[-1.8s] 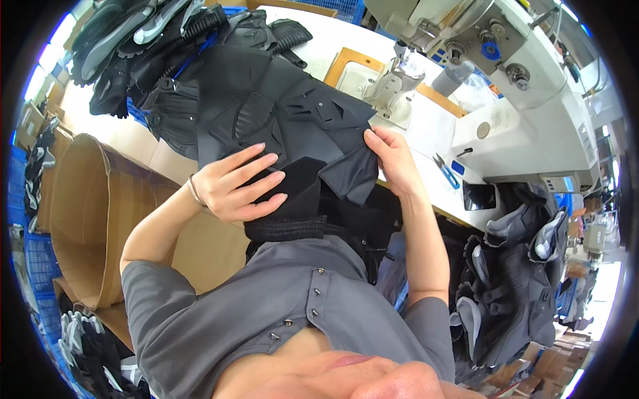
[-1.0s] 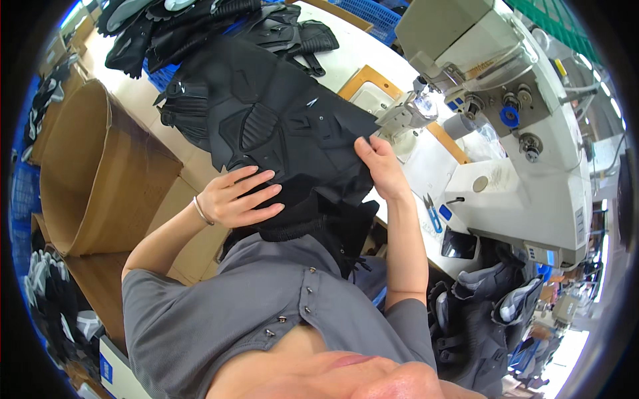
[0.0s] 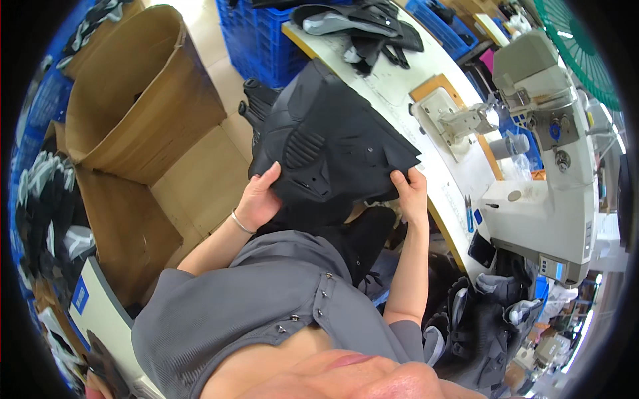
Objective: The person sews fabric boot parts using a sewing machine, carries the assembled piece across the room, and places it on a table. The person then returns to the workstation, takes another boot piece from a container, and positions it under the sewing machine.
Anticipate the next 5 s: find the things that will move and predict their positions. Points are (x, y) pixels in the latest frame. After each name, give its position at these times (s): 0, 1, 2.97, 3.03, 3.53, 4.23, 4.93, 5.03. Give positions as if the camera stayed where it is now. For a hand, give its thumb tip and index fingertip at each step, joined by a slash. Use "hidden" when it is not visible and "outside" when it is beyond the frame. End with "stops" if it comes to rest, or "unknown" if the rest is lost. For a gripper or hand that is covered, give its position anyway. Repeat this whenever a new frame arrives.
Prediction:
black boot upper with grey trim: (324, 145) (266, 139) outside outside outside outside outside outside
left hand: (275, 163)/(293, 159) (148, 84)/(161, 83) unknown
right hand: (390, 171)/(400, 184) (275, 121)/(287, 126) unknown

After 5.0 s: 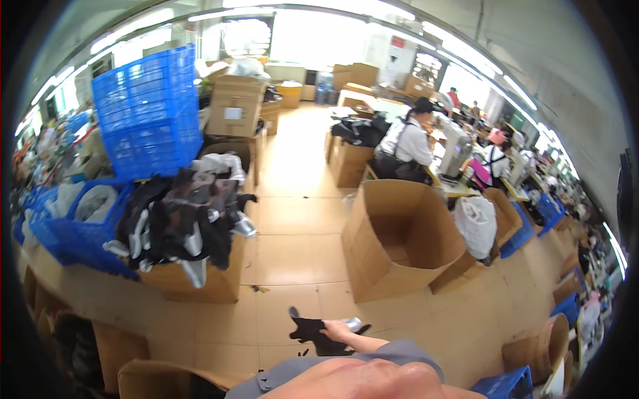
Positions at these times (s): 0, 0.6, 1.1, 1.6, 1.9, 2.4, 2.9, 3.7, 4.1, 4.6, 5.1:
black boot upper with grey trim: (318, 334) (315, 256) (321, 186) (301, 147) (307, 130) (304, 112) (306, 98) (326, 87) (328, 80) (351, 78) (371, 81)
left hand: (257, 369)/(252, 365) (289, 283)/(285, 277) (313, 196)/(312, 192) (303, 152)/(301, 153) (307, 133)/(304, 135) (299, 117)/(293, 124) (301, 98)/(296, 103) (306, 91)/(302, 93) (314, 87)/(309, 89) (320, 89)/(316, 90) (330, 90)/(326, 91)
right hand: (319, 331)/(326, 326) (318, 259)/(322, 259) (326, 187)/(330, 186) (309, 145)/(310, 143) (315, 131)/(317, 130) (306, 109)/(307, 110) (312, 98)/(315, 99) (323, 85)/(325, 87) (332, 80)/(334, 81) (356, 76)/(355, 77) (378, 78)/(379, 79)

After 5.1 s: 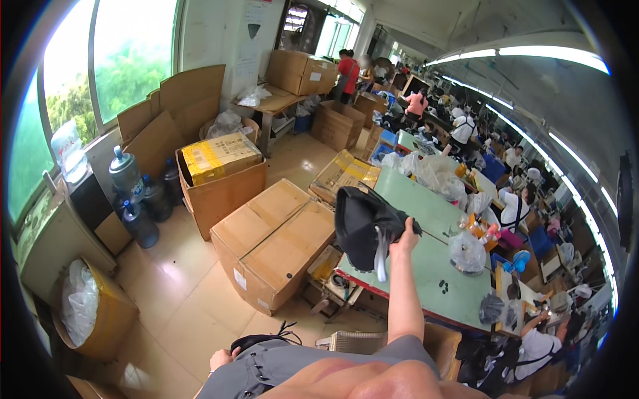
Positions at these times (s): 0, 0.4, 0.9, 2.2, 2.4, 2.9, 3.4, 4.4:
black boot upper with grey trim: (367, 227) (359, 256) (359, 263) (365, 209) (366, 210) (341, 230) (349, 228) (354, 245)
left hand: (239, 349)/(230, 360) (240, 338)/(229, 348) (242, 337)/(232, 347) stops
right hand: (411, 216)/(408, 217) (383, 252)/(382, 255) (390, 252)/(387, 255) (373, 214)/(380, 214) (382, 213)/(386, 211) (368, 223)/(367, 218) (368, 227)/(371, 223) (372, 242)/(377, 237)

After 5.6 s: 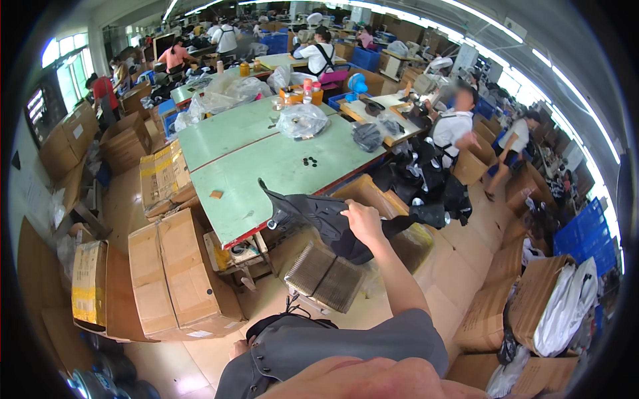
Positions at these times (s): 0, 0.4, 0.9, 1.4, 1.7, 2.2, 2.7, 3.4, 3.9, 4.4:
black boot upper with grey trim: (334, 224) (245, 227) (146, 396) hidden hidden hidden hidden hidden hidden hidden
left hand: (256, 337)/(249, 347) (259, 357)/(264, 371) outside outside outside unknown
right hand: (343, 212)/(349, 207) (258, 210)/(258, 202) (124, 379)/(119, 368) unknown

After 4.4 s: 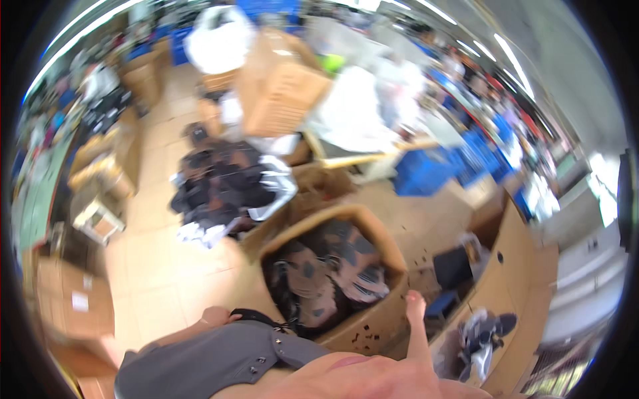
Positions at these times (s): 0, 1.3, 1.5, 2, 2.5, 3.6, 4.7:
left hand: (239, 317)/(223, 322) (125, 179)/(125, 193) (136, 148)/(135, 158) (152, 107)/(150, 116) (167, 80)/(165, 86) (181, 46)/(178, 50) (198, 28)/(196, 31)
right hand: (408, 298)/(410, 294) (140, 173)/(136, 171) (145, 149)/(143, 148) (165, 109)/(163, 108) (174, 74)/(175, 76) (180, 4)/(181, 4) (205, 29)/(205, 30)

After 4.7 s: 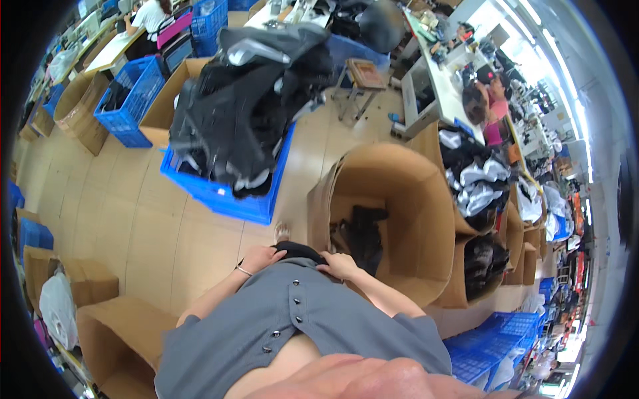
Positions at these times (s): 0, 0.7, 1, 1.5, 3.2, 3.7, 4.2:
left hand: (285, 253)/(271, 260) (327, 162)/(316, 162) (344, 133)/(333, 131) (357, 100)/(347, 97) (368, 113)/(370, 117) (331, 79)/(333, 85) (345, 133)/(347, 141)
right hand: (318, 266)/(320, 254) (367, 147)/(363, 142) (380, 115)/(377, 114) (387, 89)/(383, 90) (308, 34)/(308, 35) (308, 36)/(309, 38) (303, 34)/(304, 36)

